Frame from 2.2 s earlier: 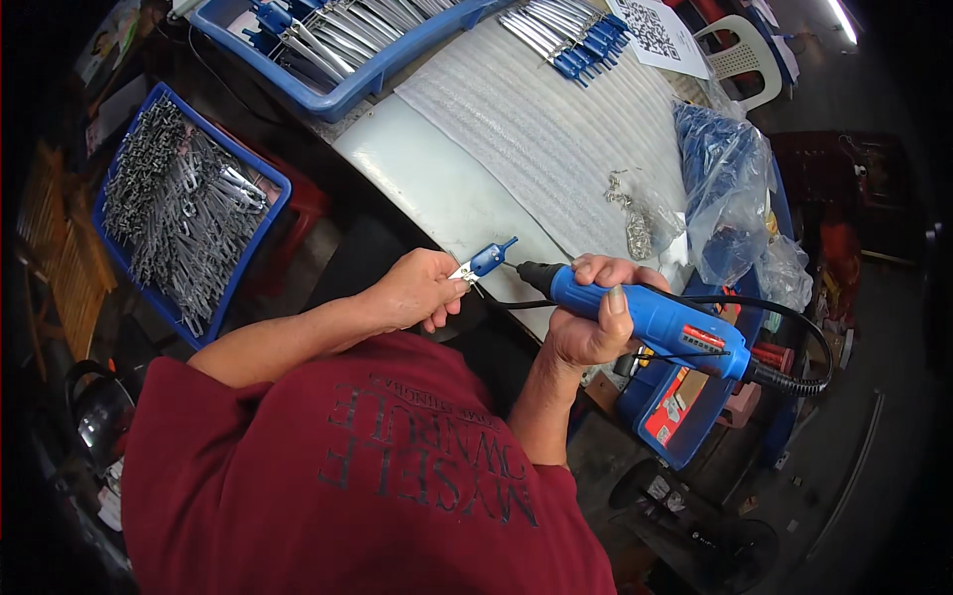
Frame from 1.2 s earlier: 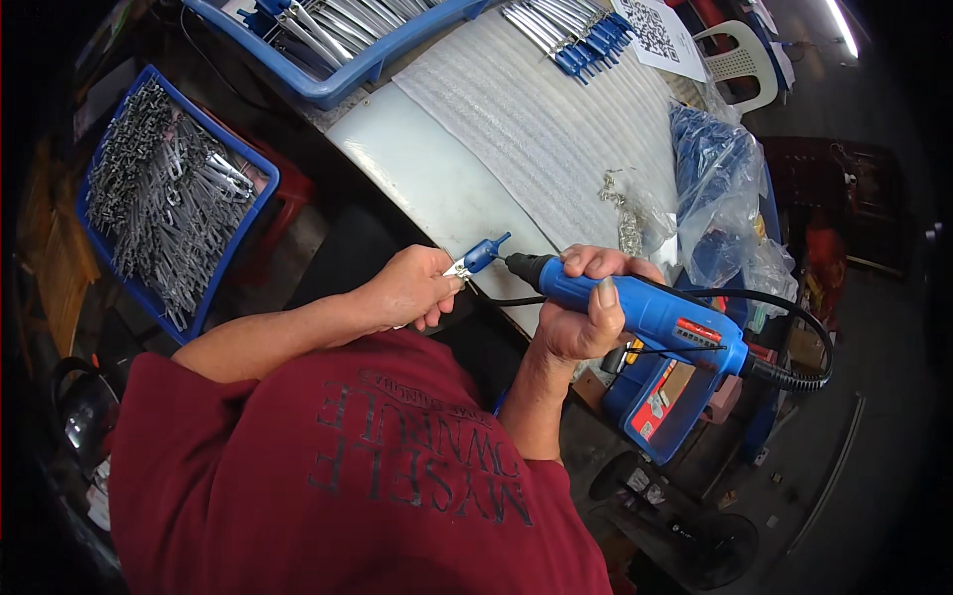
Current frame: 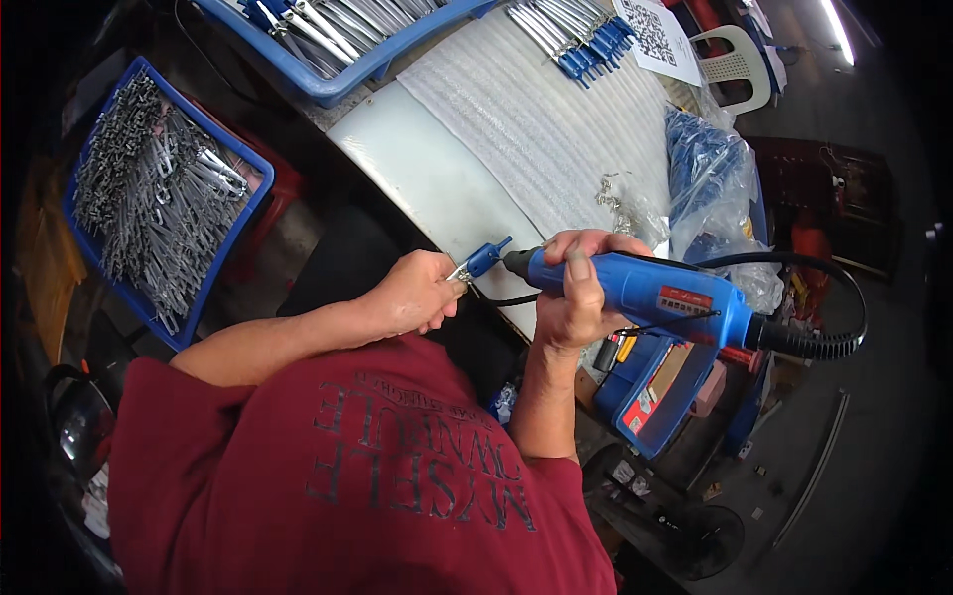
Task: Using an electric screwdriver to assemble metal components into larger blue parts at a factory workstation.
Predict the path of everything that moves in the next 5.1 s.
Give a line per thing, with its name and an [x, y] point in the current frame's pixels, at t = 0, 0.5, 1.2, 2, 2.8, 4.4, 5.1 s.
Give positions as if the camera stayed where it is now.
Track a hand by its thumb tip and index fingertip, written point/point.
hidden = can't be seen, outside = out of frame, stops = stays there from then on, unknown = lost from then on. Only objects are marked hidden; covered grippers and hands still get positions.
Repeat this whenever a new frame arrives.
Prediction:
blue electric screwdriver: [637, 290] [639, 286] [629, 247] [660, 331] [652, 323] [650, 330] [654, 334]
metal compass with blue head: [466, 271] [465, 270] [465, 267] [416, 128] outside hidden hidden
left hand: [461, 285]/[452, 302] [462, 284]/[453, 301] [462, 281]/[452, 298] [430, 153]/[428, 144] outside outside outside
right hand: [577, 256]/[628, 231] [581, 258]/[633, 230] [551, 214]/[602, 197] [623, 299]/[670, 281] [617, 299]/[658, 274] [618, 307]/[657, 279] [623, 315]/[659, 286]

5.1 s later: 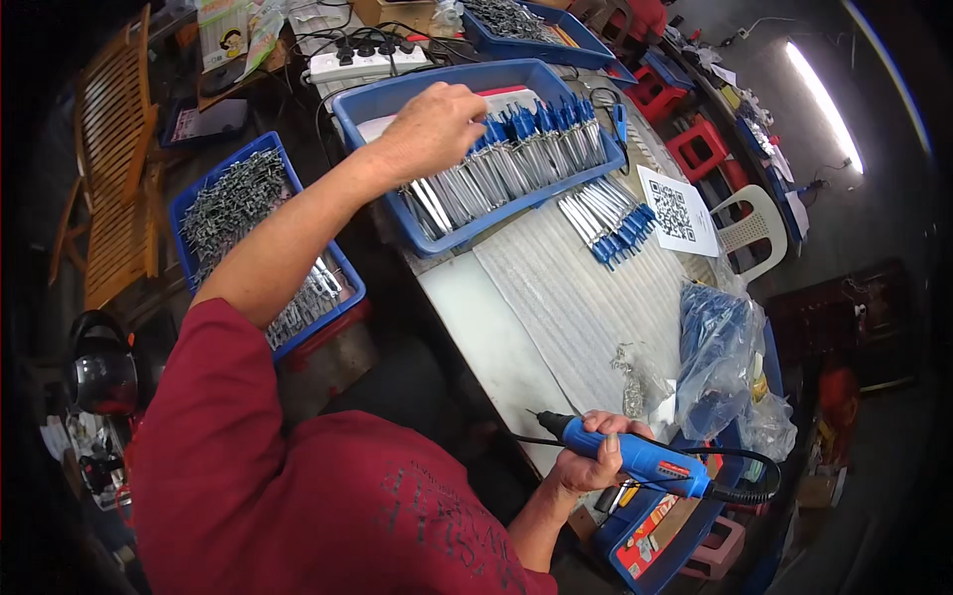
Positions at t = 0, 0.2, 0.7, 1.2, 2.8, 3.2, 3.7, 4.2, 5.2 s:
blue electric screwdriver: [637, 457] [634, 452] [632, 455] [635, 453] [634, 455] [631, 450] [627, 437] [626, 434] [615, 422]
left hand: [478, 130]/[473, 123] [558, 192]/[554, 184] [576, 233]/[581, 232] [572, 231]/[577, 226] [488, 409]/[481, 419] stops
right hand: [611, 440]/[644, 420] [605, 436]/[641, 416] [604, 444]/[637, 422] [608, 443]/[638, 422] [606, 438]/[643, 420] [601, 433]/[638, 413] [594, 420]/[631, 399] [591, 416]/[628, 396] [575, 400]/[615, 383]

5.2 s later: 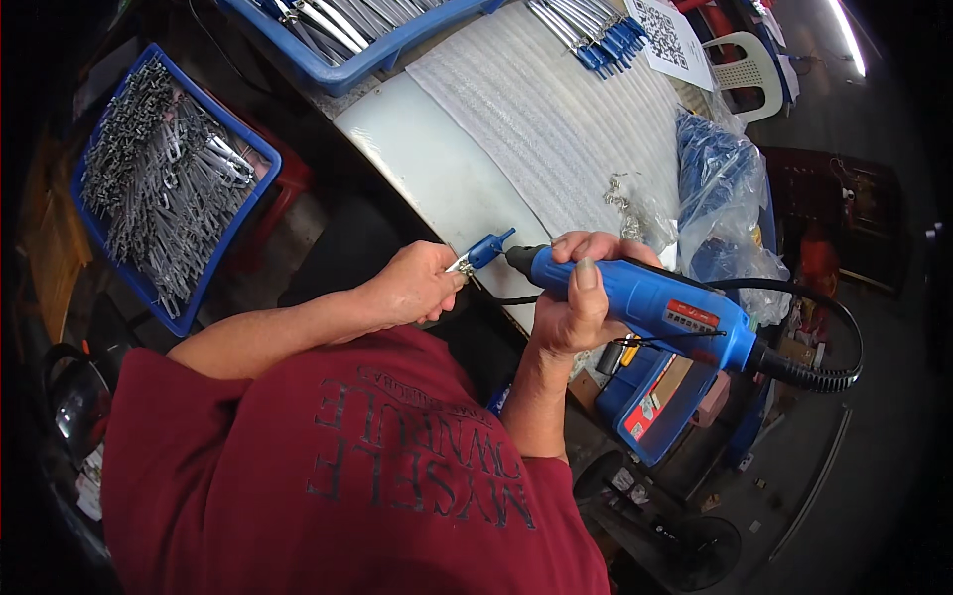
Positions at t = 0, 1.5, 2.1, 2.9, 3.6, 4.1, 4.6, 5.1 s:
blue electric screwdriver: [640, 299] [631, 271] [643, 281] [653, 326] [651, 318] [649, 318] [650, 325] [649, 326]
metal compass with blue head: [468, 262] [467, 263] [468, 257] outside outside hidden hidden hidden
left hand: [461, 279]/[454, 295] [466, 277]/[457, 296] [467, 277]/[460, 287] outside outside outside [573, 9]/[573, 1] [571, 30]/[579, 27]
right hand: [584, 266]/[636, 240] [567, 234]/[625, 218] [579, 242]/[637, 223] [619, 298]/[659, 280] [616, 295]/[655, 276] [613, 296]/[657, 272] [612, 305]/[655, 281] [611, 310]/[646, 287]

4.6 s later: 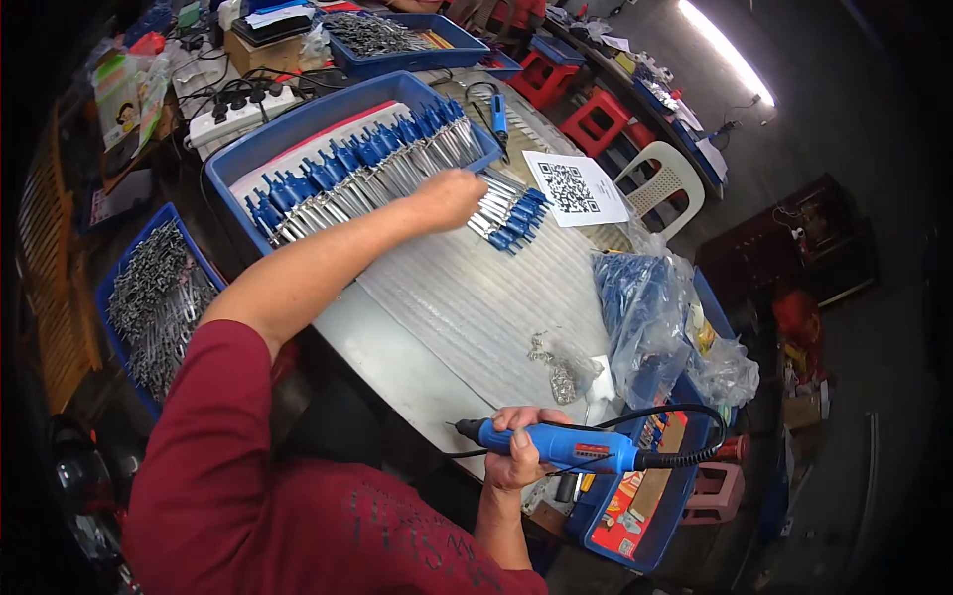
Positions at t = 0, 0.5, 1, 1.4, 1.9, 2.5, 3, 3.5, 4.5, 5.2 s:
blue electric screwdriver: [557, 445] [558, 447] [561, 444] [565, 457] [568, 461] [549, 454] [541, 446] [533, 441] [520, 424] [513, 413]
metal compass with blue head: hidden hidden [480, 234] [523, 254] [418, 422] [414, 430] stops
left hand: [471, 204]/[471, 197] [483, 216]/[490, 211] [489, 218]/[494, 215] [510, 265]/[509, 258] [413, 433]/[407, 444] [411, 442]/[406, 455] [412, 443]/[410, 453] unknown
right hand: [518, 436]/[554, 410] [519, 440]/[552, 417] [519, 439]/[552, 416] [528, 449]/[561, 422] [535, 449]/[575, 425] [513, 443]/[555, 415] [498, 432]/[544, 407] [489, 427]/[534, 401] [470, 409]/[512, 383] [462, 398]/[502, 373]

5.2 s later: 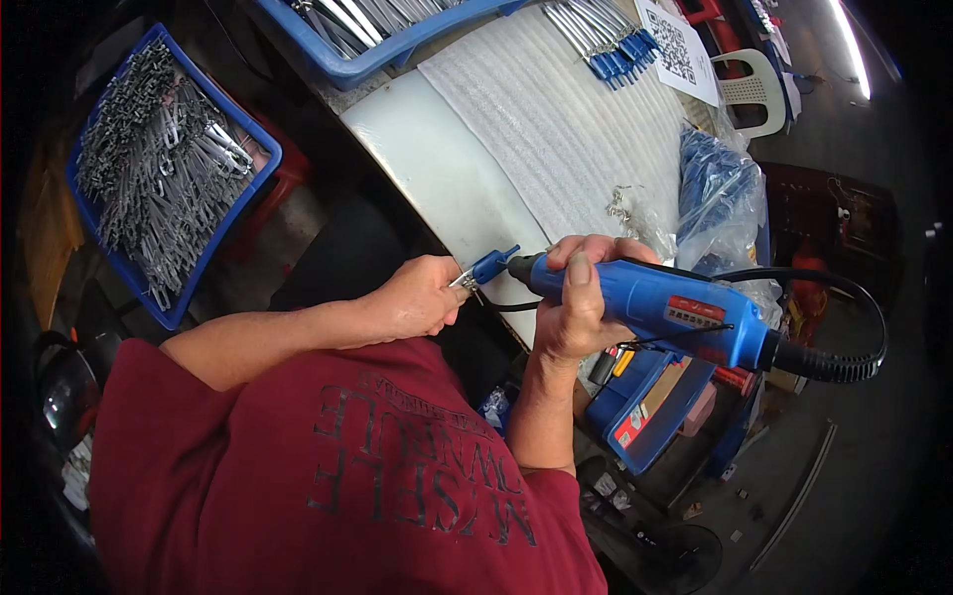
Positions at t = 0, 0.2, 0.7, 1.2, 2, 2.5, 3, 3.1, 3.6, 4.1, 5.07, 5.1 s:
blue electric screwdriver: [643, 300] [643, 283] [648, 324] [654, 355] [645, 337] [644, 327] [643, 325] [643, 325] [639, 327] [642, 328] stops
metal compass with blue head: [471, 277] [470, 278] [470, 273] [467, 139] outside outside hidden hidden hidden hidden hidden hidden
left hand: [464, 293]/[460, 306] [464, 295]/[457, 309] [466, 290]/[464, 299] [467, 166]/[467, 168] outside outside outside outside outside outside outside outside
right hand: [579, 260]/[636, 240] [576, 246]/[629, 232] [593, 286]/[652, 261] [623, 329]/[668, 306] [613, 313]/[650, 294] [611, 304]/[650, 284] [611, 304]/[647, 285] [610, 303]/[647, 284] [607, 306]/[646, 285] [606, 303]/[649, 283] [610, 311]/[647, 291] [609, 312]/[648, 291]

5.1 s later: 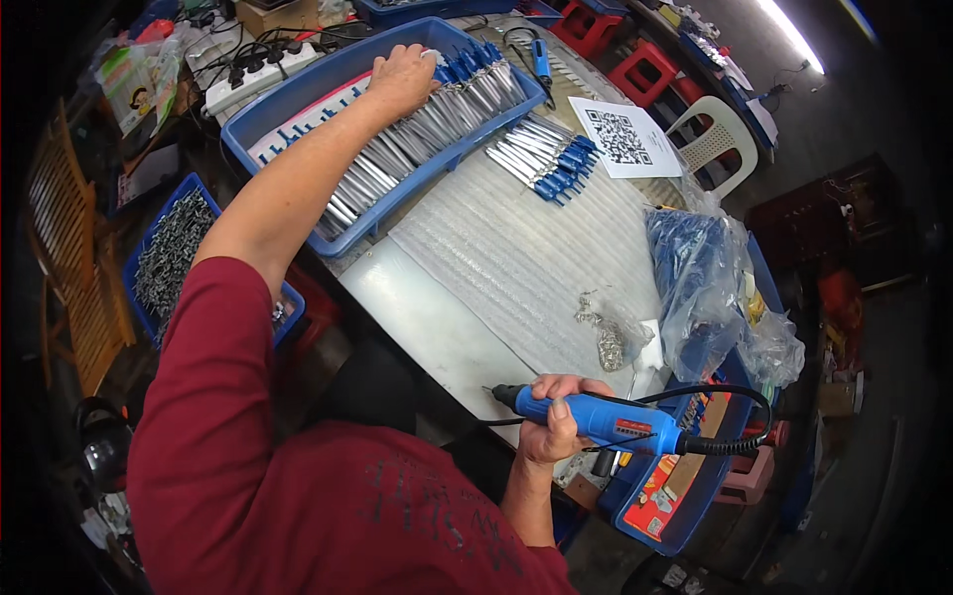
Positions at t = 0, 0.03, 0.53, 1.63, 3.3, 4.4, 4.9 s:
blue electric screwdriver: [596, 418] [596, 418] [597, 417] [601, 424] [577, 420] [562, 405] [561, 398]
metal compass with blue head: hidden hidden hidden [527, 230] [446, 393] stops
left hand: [433, 85]/[428, 65] [437, 84]/[433, 63] [515, 170]/[518, 166] [519, 242]/[513, 245] [448, 405]/[445, 414] stops
right hand: [556, 405]/[595, 381] [557, 406]/[596, 381] [558, 407]/[594, 380] [567, 412]/[601, 385] [533, 405]/[575, 372] [510, 382]/[559, 355] [507, 375]/[557, 348]

